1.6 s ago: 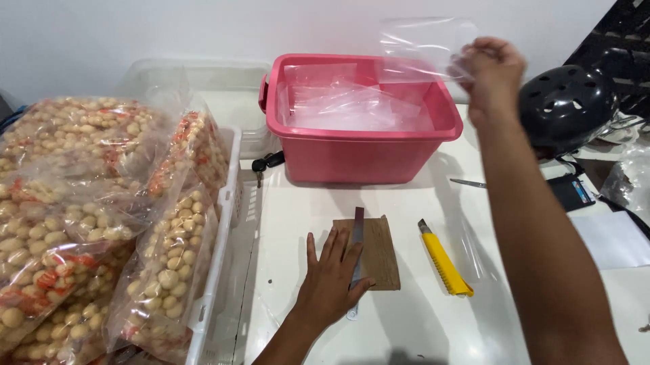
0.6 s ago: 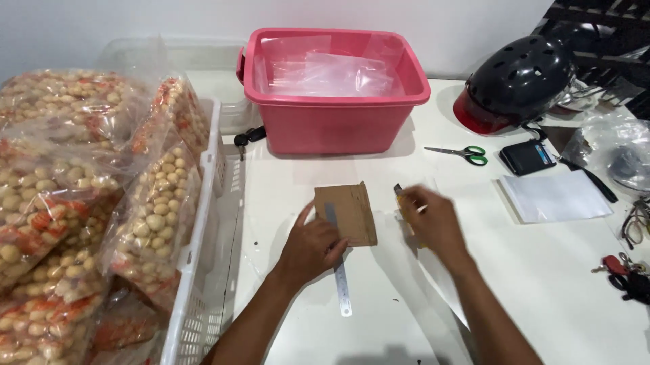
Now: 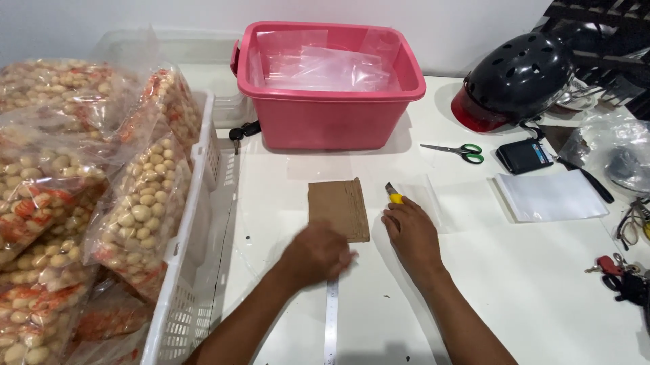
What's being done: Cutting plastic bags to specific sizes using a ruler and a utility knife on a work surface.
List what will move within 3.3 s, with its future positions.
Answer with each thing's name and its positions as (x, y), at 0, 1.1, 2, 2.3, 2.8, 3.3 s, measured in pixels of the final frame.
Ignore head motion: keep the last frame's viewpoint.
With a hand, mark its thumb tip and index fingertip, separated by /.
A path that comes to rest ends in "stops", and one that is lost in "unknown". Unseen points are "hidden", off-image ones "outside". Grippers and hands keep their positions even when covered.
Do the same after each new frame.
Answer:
yellow utility knife: (405, 210) (404, 223) (451, 221) stops
clear plastic bag: (421, 203) (341, 211) (332, 210) (336, 209) (333, 208) (330, 208)
left hand: (355, 251)/(341, 254) (340, 222)/(334, 207) (332, 221)/(322, 195) (328, 222)/(338, 211) (323, 223)/(333, 211) (335, 222)/(327, 204)
right hand: (384, 219)/(385, 212) (365, 249)/(356, 248) (418, 207)/(421, 195) (352, 254)/(354, 198) (355, 247)/(362, 164) (347, 250)/(355, 165)

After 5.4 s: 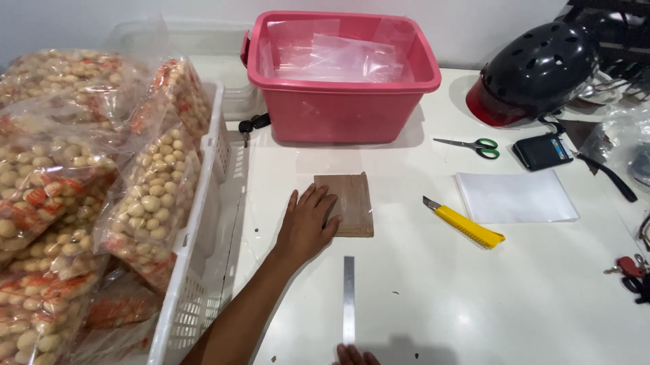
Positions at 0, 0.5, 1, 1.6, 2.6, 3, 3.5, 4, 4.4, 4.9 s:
steel ruler: hidden hidden (369, 277) (362, 224) (361, 219) stops
yellow utility knife: (463, 223) (463, 223) (463, 223) (463, 223) (463, 223) (463, 223) (455, 220) (390, 204) (382, 202) (379, 193)
left hand: (338, 216)/(335, 198) (332, 216)/(334, 198) (331, 217)/(333, 203) (334, 216)/(333, 200) (361, 207)/(361, 187) (363, 224)/(361, 187) (366, 228)/(361, 187) (369, 234)/(361, 187) stops

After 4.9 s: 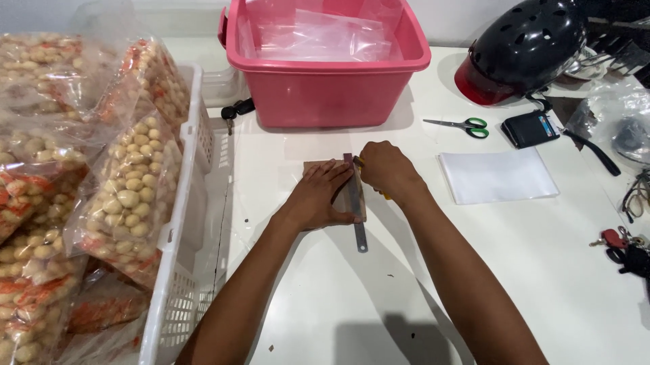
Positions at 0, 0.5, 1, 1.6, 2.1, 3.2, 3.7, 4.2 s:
yellow utility knife: (372, 176) (381, 231) (378, 183) (379, 199) (400, 170) (404, 175) (409, 182) (409, 182)
clear plastic bag: (329, 189) (329, 190) (328, 189) (329, 190) (329, 189) (314, 185) (336, 183) (337, 176)
left hand: (360, 222)/(352, 172) (360, 222)/(351, 173) (359, 222)/(351, 172) (359, 222)/(351, 172) (360, 223)/(352, 173) (318, 175)/(320, 146) (338, 186)/(335, 138) (310, 166)/(316, 161)
right hand: (367, 171)/(369, 171) (380, 223)/(377, 223) (378, 180)/(371, 170) (371, 198)/(370, 199) (384, 181)/(378, 168) (377, 181)/(383, 169) (355, 173)/(355, 171) (364, 166)/(369, 159)

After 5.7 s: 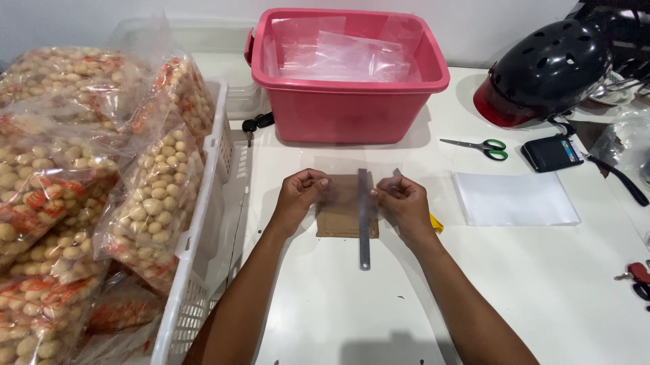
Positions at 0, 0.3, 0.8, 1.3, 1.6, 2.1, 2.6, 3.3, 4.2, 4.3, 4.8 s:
left hand: (328, 180)/(330, 178) (337, 194)/(338, 180) (335, 189)/(336, 182) (333, 186)/(330, 183) (321, 177)/(324, 181) (338, 195)/(334, 182) (323, 179)/(320, 172) (333, 195)/(321, 175) (327, 191)/(334, 184) (328, 193)/(337, 187) (342, 211)/(338, 166)
right hand: (370, 191)/(377, 185) (370, 193)/(378, 190) (373, 191)/(388, 184) (382, 186)/(389, 182) (388, 179)/(391, 180) (384, 181)/(388, 187) (379, 187)/(377, 193) (370, 196)/(365, 185) (371, 195)/(369, 183) (369, 197)/(368, 184) (361, 217)/(368, 175)

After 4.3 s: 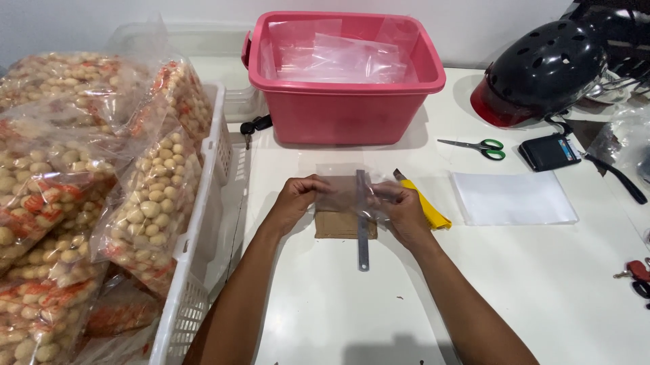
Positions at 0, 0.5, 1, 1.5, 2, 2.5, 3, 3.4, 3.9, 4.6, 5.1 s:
clear plastic bag: (352, 193) (352, 191) (352, 187) (358, 192) (355, 191) (355, 187) (354, 181) (354, 188) (352, 188) (354, 186) (358, 170)
left hand: (325, 194)/(335, 188) (340, 212)/(335, 167) (332, 204)/(328, 154) (330, 208)/(335, 161) (326, 180)/(330, 171) (334, 196)/(330, 162) (331, 196)/(321, 155) (339, 188)/(334, 172) (337, 188)/(331, 170) (333, 184)/(327, 169) (323, 161)/(328, 160)
right hand: (366, 198)/(365, 185) (358, 218)/(365, 176) (367, 220)/(370, 170) (381, 222)/(373, 175) (378, 218)/(368, 186) (379, 180)/(373, 182) (384, 175)/(378, 174) (374, 183)/(376, 176) (369, 189)/(386, 167) (382, 182)/(398, 160) (367, 184)/(402, 143)

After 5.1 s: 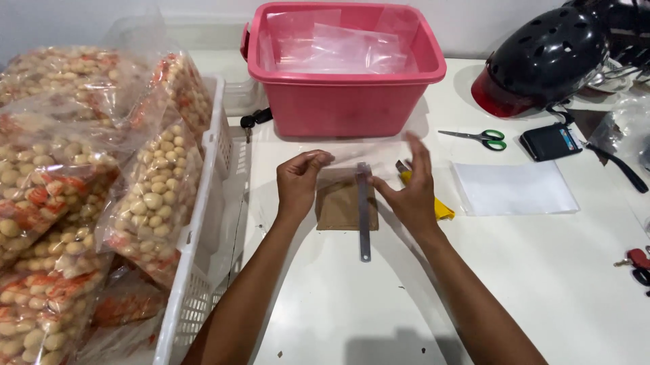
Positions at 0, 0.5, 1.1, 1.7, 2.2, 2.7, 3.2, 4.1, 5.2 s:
clear plastic bag: (361, 162) (357, 173) (363, 149) (365, 159) (358, 158) (355, 151) (359, 176) outside outside
left hand: (325, 153)/(330, 153) (335, 158)/(342, 162) (340, 166)/(337, 157) (351, 171)/(347, 164) (353, 173)/(349, 165) (349, 172)/(344, 163) (331, 175)/(331, 173) (347, 192)/(348, 190) (347, 193)/(346, 189)
right hand: (370, 176)/(405, 134) (377, 176)/(381, 173) (414, 144)/(424, 128) (355, 182)/(357, 178) (371, 175)/(374, 166) (399, 160)/(406, 152) (393, 173)/(394, 162) outside outside

